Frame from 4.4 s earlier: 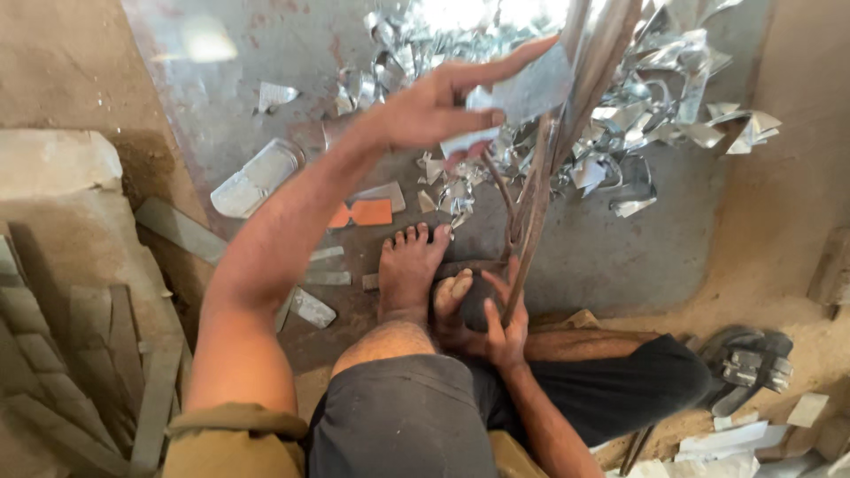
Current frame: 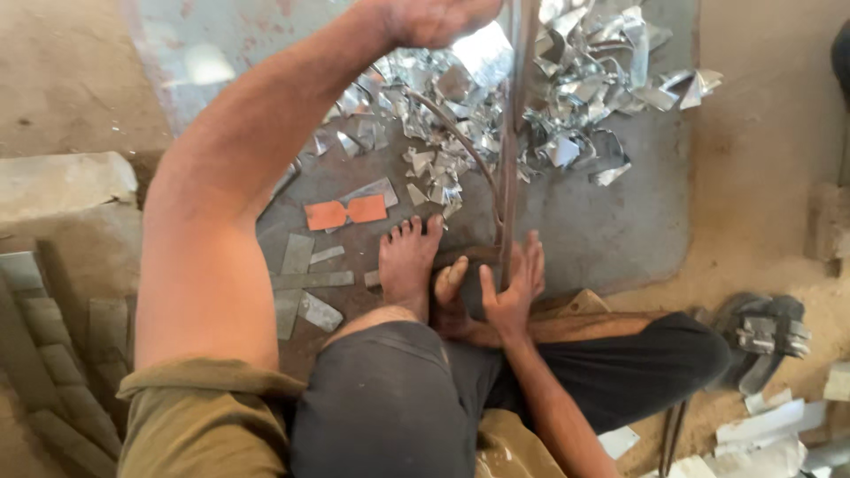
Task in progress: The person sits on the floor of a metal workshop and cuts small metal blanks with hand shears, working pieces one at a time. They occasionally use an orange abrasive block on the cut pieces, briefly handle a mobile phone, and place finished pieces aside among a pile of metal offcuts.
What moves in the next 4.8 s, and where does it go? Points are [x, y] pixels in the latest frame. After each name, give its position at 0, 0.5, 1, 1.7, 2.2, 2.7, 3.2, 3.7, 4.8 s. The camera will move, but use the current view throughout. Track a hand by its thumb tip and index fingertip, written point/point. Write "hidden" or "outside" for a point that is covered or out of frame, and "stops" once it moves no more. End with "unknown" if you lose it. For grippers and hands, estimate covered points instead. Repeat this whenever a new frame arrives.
small sheet metal blank: [481, 50] [456, 266] [450, 179] [448, 67] [482, 81] [485, 72] [484, 71] [484, 68] [477, 65]
left hand: [492, 22]/[483, 22] [456, 240]/[449, 231] [446, 179]/[457, 159] [452, 96]/[435, 16] [485, 106]/[475, 32] [482, 105]/[483, 21] [483, 103]/[489, 16] [481, 99]/[488, 19] [458, 92]/[510, 21]
right hand: [485, 271]/[515, 242] [473, 294]/[470, 294] [450, 233]/[443, 228] [481, 288]/[509, 254] [491, 313]/[487, 308] [489, 292]/[499, 261] [494, 293]/[493, 263] [494, 296]/[494, 267] [492, 292]/[485, 267]

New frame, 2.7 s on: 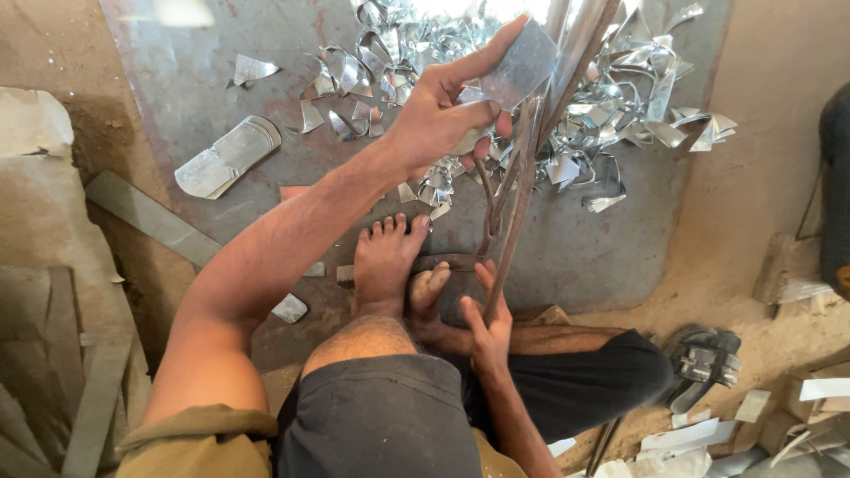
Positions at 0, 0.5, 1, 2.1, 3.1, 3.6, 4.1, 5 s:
small sheet metal blank: [507, 80] [508, 79] [508, 75] [501, 70] [507, 66] [508, 64] [514, 55] [523, 61]
left hand: [497, 114]/[517, 22] [500, 113]/[525, 19] [498, 107]/[522, 21] [475, 96]/[546, 29] [484, 55]/[485, 40] [487, 50]/[483, 46] [493, 37]/[495, 29] [502, 29]/[515, 15]
right hand: [465, 303]/[479, 271] [471, 305]/[473, 272] [470, 308]/[473, 276] [467, 301]/[463, 275] [463, 300]/[459, 277] [464, 297]/[470, 269] [466, 323]/[454, 301] [465, 301]/[459, 276]

